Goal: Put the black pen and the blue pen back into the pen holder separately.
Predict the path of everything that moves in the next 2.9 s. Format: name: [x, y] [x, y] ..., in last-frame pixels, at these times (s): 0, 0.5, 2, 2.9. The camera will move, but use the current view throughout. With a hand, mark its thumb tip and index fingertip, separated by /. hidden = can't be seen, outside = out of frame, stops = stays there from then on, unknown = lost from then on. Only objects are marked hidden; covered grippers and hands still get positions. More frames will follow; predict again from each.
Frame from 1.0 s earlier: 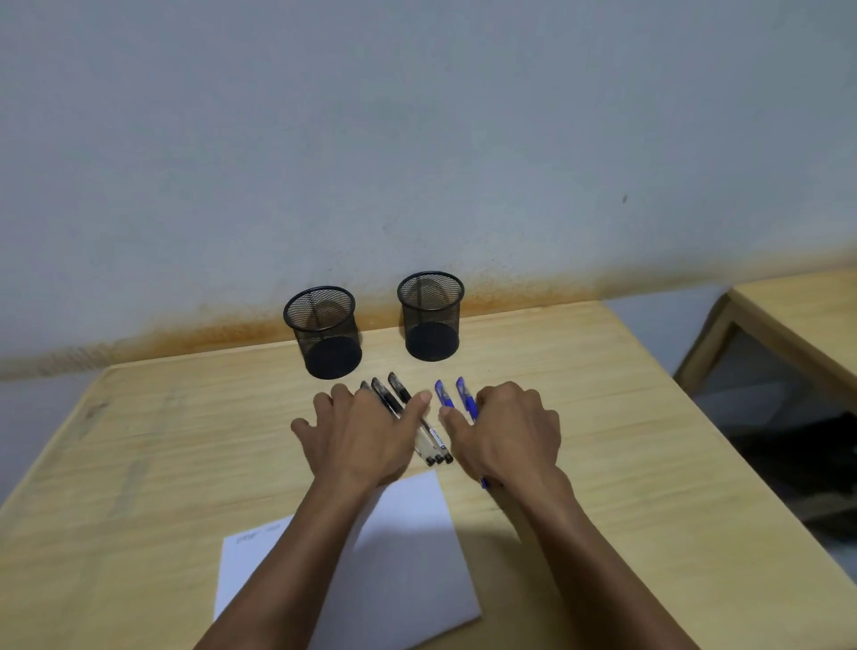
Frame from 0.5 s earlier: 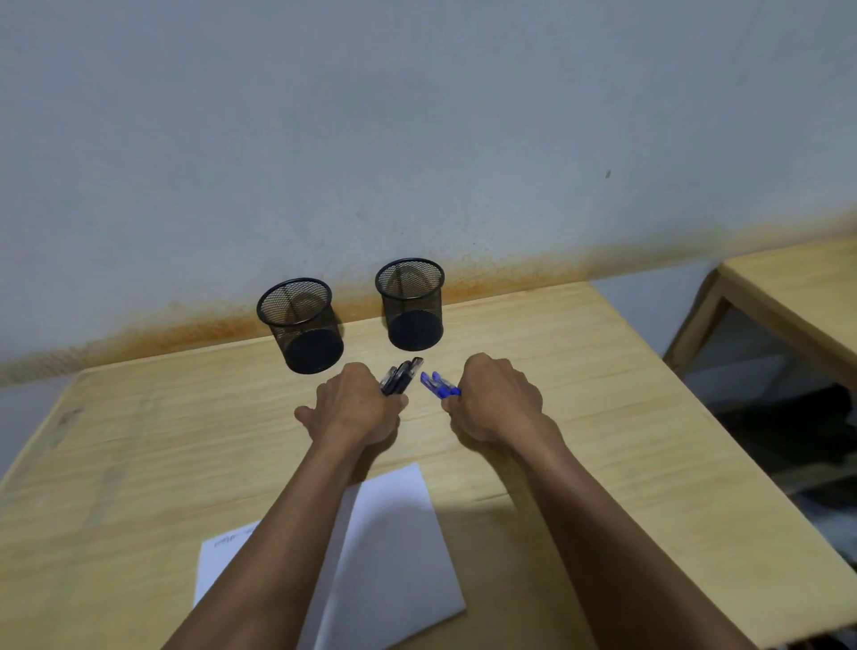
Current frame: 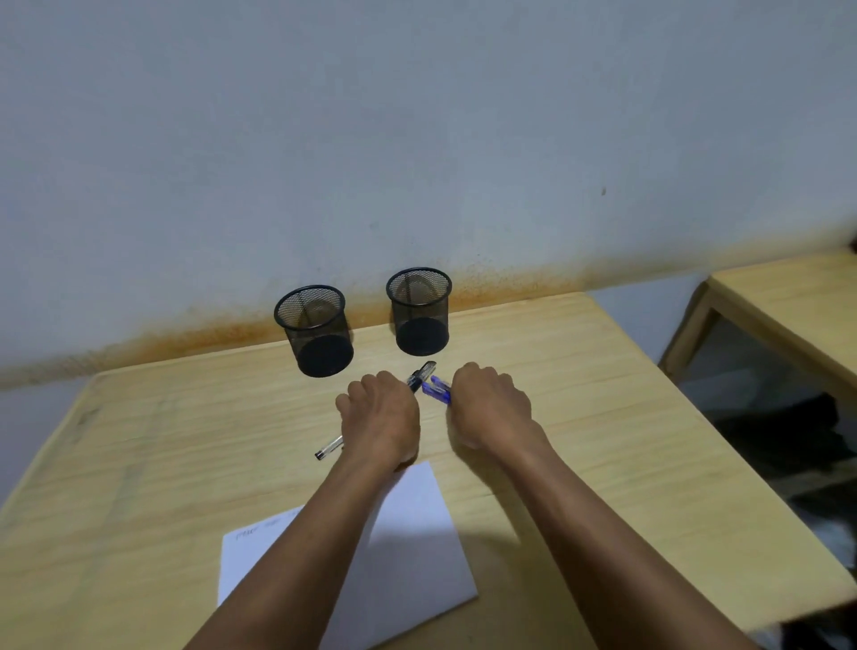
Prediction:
bunch of black pens: [380, 407] [376, 407] [283, 258] [313, 304]
bunch of blue pens: [462, 406] [469, 411] [417, 248] [428, 297]
left hand: [394, 405]/[386, 389] [386, 415]/[387, 387] [292, 239]/[295, 229] [330, 290]/[288, 254]
right hand: [465, 402]/[466, 387] [458, 411]/[460, 397] [402, 236]/[411, 226] [379, 286]/[434, 240]

